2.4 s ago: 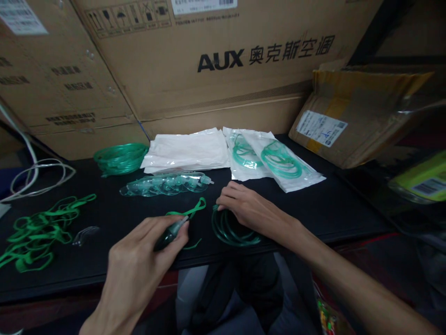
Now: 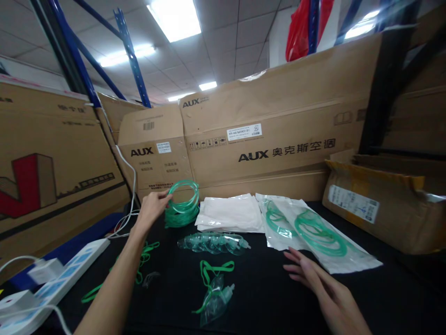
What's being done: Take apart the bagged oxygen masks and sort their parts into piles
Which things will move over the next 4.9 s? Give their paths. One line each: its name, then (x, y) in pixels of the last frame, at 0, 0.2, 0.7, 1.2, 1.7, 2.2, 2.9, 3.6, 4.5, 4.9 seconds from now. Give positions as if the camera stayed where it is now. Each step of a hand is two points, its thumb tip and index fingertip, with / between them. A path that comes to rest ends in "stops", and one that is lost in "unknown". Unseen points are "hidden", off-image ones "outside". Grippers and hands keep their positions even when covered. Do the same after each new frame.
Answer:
coil of green tubing: (183, 195) (181, 207) (185, 211) hidden hidden hidden hidden hidden hidden hidden
clear green oxygen mask: (215, 303) (215, 303) (215, 303) (229, 295) (258, 265) (257, 276) (264, 291) (267, 294) (270, 285) (269, 288)
green elastic strap: (208, 274) (208, 274) (208, 274) (223, 265) (251, 271) (262, 277) (267, 293) (262, 290) (253, 298) (253, 322)
small metal nose clip: hidden hidden hidden (223, 302) (259, 262) (248, 260) hidden hidden hidden hidden
left hand: (173, 196)/(172, 198) (174, 205)/(170, 205) (191, 234)/(190, 229) (221, 275)/(226, 268) (241, 263)/(244, 254) (252, 280)/(257, 278) (255, 287)/(262, 292) (256, 290)/(261, 287) (254, 287)/(254, 276) (253, 284)/(260, 289)
right hand: (303, 260)/(288, 251) (298, 263)/(286, 253) (279, 283)/(270, 277) (240, 302)/(230, 274) (261, 273)/(256, 256) (263, 266)/(255, 255) (264, 299)/(253, 278) (265, 300)/(253, 278) (269, 284)/(261, 269) (268, 291)/(254, 272)

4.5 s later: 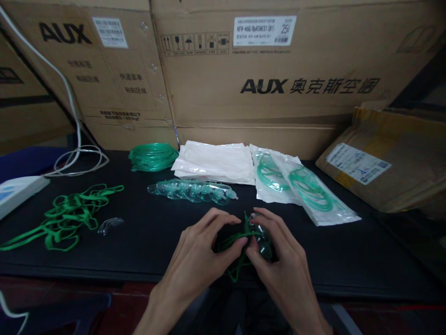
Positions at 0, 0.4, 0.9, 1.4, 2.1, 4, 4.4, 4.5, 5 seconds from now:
green elastic strap: (237, 251) (234, 274) (237, 273) (236, 273) (237, 267) (53, 220) hidden hidden hidden
left hand: (238, 239)/(240, 228) (238, 236)/(244, 241) (227, 226)/(231, 230) (238, 238)/(234, 247) (235, 247)/(231, 262) (64, 200)/(56, 206) (119, 195)/(114, 192) (186, 212)/(186, 217) (249, 222)/(252, 232)

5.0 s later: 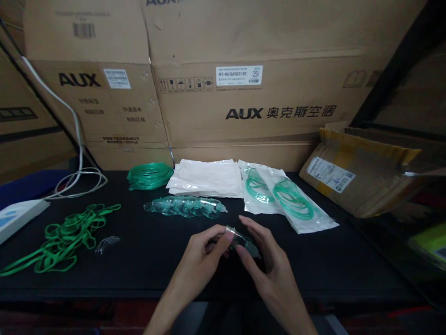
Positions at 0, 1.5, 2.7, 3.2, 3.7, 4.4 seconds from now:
small metal nose clip: (230, 231) (228, 238) (235, 244) (237, 238) stops
left hand: (233, 233)/(237, 243) (229, 234)/(240, 240) (234, 245)/(239, 242) (233, 236)/(229, 243) (235, 238)/(238, 248) (235, 243)/(238, 250)
right hand: (241, 246)/(241, 223) (236, 243)/(235, 231) (240, 245)/(236, 234) (241, 241)/(239, 236) (241, 241)/(236, 237) (239, 244)/(234, 243)

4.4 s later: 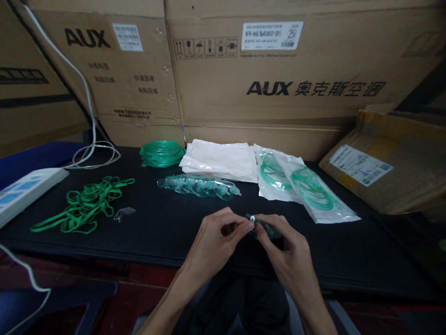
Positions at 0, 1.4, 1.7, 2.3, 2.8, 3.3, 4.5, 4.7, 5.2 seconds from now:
clear green oxygen mask: (263, 229) (251, 230) (251, 231) (248, 236) (249, 240) (246, 239) (246, 241) (245, 240) (245, 228)
small metal nose clip: (252, 221) (240, 227) (239, 227) (235, 232) (234, 235) (190, 231) (125, 213) (126, 214) hidden
left hand: (252, 224)/(253, 231) (240, 237)/(245, 217) (239, 236)/(247, 220) (235, 241)/(244, 227) (237, 246)/(242, 231) (195, 237)/(197, 227) (127, 214)/(124, 210) (126, 213)/(124, 212) (147, 208)/(149, 201)
right hand: (256, 225)/(251, 224) (247, 239)/(245, 224) (245, 236)/(242, 222) (243, 239)/(238, 228) (243, 240)/(238, 234) (242, 243)/(241, 236) (243, 243)/(240, 235) (243, 243)/(239, 236) (245, 234)/(239, 224)

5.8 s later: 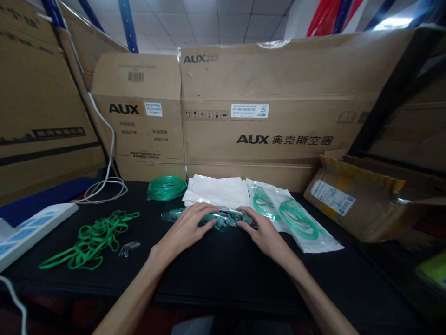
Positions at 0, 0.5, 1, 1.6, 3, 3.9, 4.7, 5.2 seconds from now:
white and clear packaging bag: (302, 221) (302, 221) (302, 221) (302, 221) (302, 221) (315, 193) (288, 197) (217, 179)
coil of green tubing: (299, 220) (299, 220) (299, 220) (299, 220) (302, 219) (321, 202) (311, 223) (333, 242)
clear green oxygen mask with strap: hidden hidden hidden hidden (294, 207) (320, 182) (300, 202) (318, 214)
left hand: (216, 221)/(221, 211) (216, 221)/(221, 213) (216, 221)/(221, 214) (216, 222)/(221, 214) (284, 205)/(278, 203) (290, 185)/(290, 189) (264, 184)/(263, 190) (208, 183)/(208, 186)
right hand: (238, 221)/(235, 212) (236, 225)/(228, 211) (236, 225)/(225, 210) (235, 219)/(224, 212) (329, 247)/(320, 248) (343, 230)/(352, 238) (323, 233)/(314, 231) (339, 245)/(335, 247)

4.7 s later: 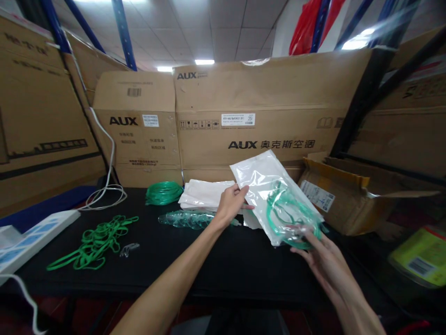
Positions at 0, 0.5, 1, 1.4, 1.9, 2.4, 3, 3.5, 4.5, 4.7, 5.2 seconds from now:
white and clear packaging bag: (273, 196) (211, 183) (213, 192) stops
coil of green tubing: (293, 219) (313, 235) (311, 234) (305, 239) (317, 263) (268, 260) (257, 259) (255, 257) (254, 260) (253, 259) (253, 266)
clear green oxygen mask with strap: (282, 200) (300, 211) (296, 210) (290, 210) (287, 221) (234, 254) (232, 249) (230, 250) (220, 247) (207, 251) (218, 249)
left hand: (251, 185)/(250, 191) (202, 187)/(202, 189) (211, 189)/(210, 191) (217, 198)/(215, 193) (228, 187)/(229, 181) (247, 262)/(246, 242) (239, 255)/(243, 244) (241, 247)/(241, 251) (228, 242)/(227, 244) (216, 242)/(215, 245) (227, 242)/(226, 240)
right hand: (300, 227)/(296, 226) (317, 237)/(315, 240) (313, 239)/(309, 239) (316, 243)/(309, 242) (331, 261)/(321, 264) (273, 251)/(274, 263) (247, 247)/(242, 245) (245, 249)/(243, 253) (247, 248)/(247, 253) (246, 243)/(243, 246) (252, 246)/(246, 235)

